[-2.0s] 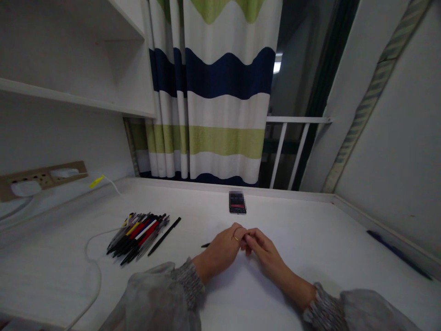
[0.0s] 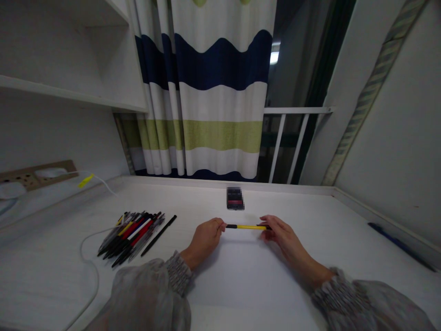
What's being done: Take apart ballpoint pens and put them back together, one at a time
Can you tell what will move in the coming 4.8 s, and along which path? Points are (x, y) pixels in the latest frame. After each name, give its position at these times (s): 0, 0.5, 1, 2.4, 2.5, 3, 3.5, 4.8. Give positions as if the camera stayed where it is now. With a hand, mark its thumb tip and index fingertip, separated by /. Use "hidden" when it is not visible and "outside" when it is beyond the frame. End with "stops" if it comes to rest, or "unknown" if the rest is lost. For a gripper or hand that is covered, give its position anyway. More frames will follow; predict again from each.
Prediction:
yellow pen barrel: (252, 227) (253, 229) (253, 228) (252, 229) (253, 229) (253, 229) (253, 229) (269, 228)
right hand: (266, 217)/(260, 220) (262, 222)/(262, 223) (261, 225)/(262, 223) (261, 221)/(262, 234) (261, 224)/(262, 231) (259, 225)/(262, 233) (259, 223)/(261, 233) (276, 222)/(277, 226)

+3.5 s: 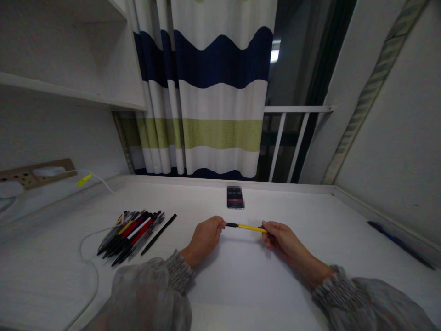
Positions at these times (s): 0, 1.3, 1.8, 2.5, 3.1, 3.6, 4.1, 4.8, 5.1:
yellow pen barrel: (253, 228) (270, 227) (271, 225) (272, 238) (268, 228) (274, 241) stops
thin ink refill: hidden (241, 221) (241, 222) (246, 227) (244, 225) (246, 228) (249, 226) (259, 222) (250, 234)
right hand: (260, 222)/(261, 231) (277, 220)/(277, 225) (274, 224)/(274, 227) (262, 234)/(260, 229) (266, 240)/(267, 244) (266, 224)/(262, 223) (265, 228)/(263, 231) (270, 221)/(269, 225) (259, 247)/(255, 253)

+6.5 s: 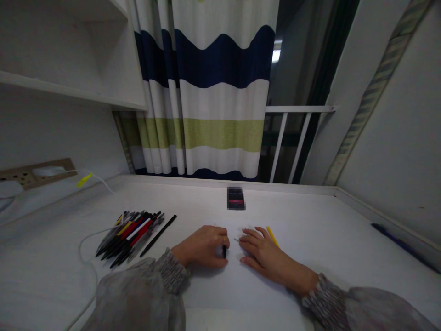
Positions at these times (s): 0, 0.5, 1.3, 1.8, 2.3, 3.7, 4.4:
small metal spring: (237, 240) (235, 244) (233, 251) (233, 251) (233, 251) hidden hidden
left hand: (225, 262)/(228, 252) (230, 259)/(233, 255) (212, 230)/(208, 232) (214, 230)/(208, 233) (222, 230)/(221, 231) (237, 255)/(241, 259) (230, 220)/(227, 220)
right hand: (242, 260)/(237, 249) (241, 273)/(238, 260) (281, 226)/(282, 219) (280, 228)/(284, 224) (277, 221)/(274, 224) (258, 246)/(256, 248) (252, 249)/(249, 252)

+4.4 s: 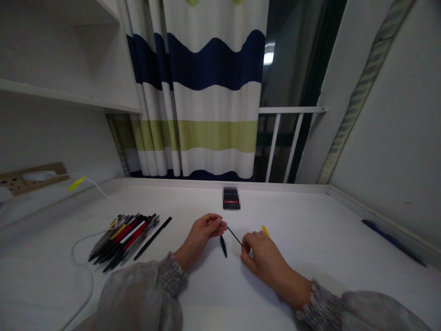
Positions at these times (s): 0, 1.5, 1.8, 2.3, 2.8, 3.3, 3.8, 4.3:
black pen grip section: (223, 246) (223, 246) (229, 240) (220, 222) (221, 222) (227, 234) (233, 240) hidden
left hand: (224, 220)/(221, 220) (229, 239)/(214, 244) (225, 245)/(224, 244) (218, 224)/(218, 223) (218, 224)/(219, 224) (224, 234)/(226, 234) (230, 243)/(236, 242) (235, 244)/(238, 245)
right hand: (246, 248)/(243, 251) (244, 242)/(242, 243) (245, 242)/(241, 244) (247, 242)/(242, 243) (247, 243)/(242, 244) (249, 242)/(242, 243) (244, 244)/(240, 239) (242, 244)/(240, 236)

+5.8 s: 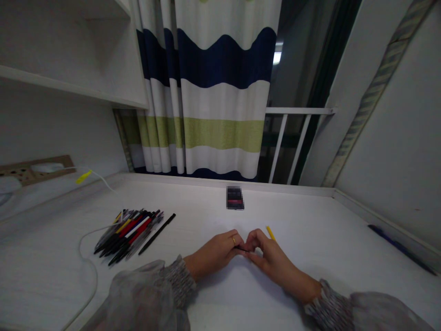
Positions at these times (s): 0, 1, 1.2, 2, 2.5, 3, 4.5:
yellow pen barrel: (271, 234) (262, 230) (253, 238) (248, 243) (247, 240) (253, 232) (248, 239)
black pen grip section: (238, 247) (221, 229) (221, 229) (223, 232) (222, 233) (224, 231) (230, 235)
thin ink refill: (244, 250) (229, 220) (227, 221) (230, 225) (230, 226) (235, 226) hidden
left hand: (244, 252)/(245, 253) (233, 231)/(231, 232) (234, 231)/(232, 231) (237, 236)/(236, 237) (239, 238)/(237, 234) (238, 234)/(232, 234) (231, 239)/(233, 238)
right hand: (244, 253)/(246, 246) (267, 235)/(267, 239) (257, 240)/(256, 242) (252, 246)/(251, 247) (253, 245)/(245, 242) (256, 237)/(251, 235) (254, 241)/(250, 241)

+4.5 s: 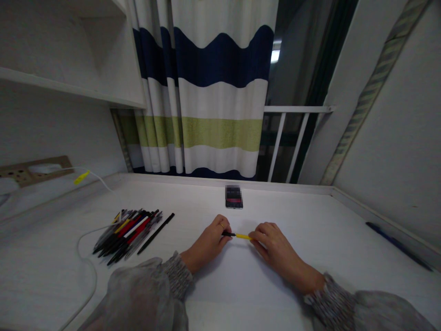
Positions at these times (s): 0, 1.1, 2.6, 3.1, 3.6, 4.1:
right hand: (252, 239)/(249, 240) (252, 241)/(246, 242) (247, 243)/(245, 247) (245, 244)/(243, 247) (245, 246)/(244, 247) (245, 249)/(244, 247)

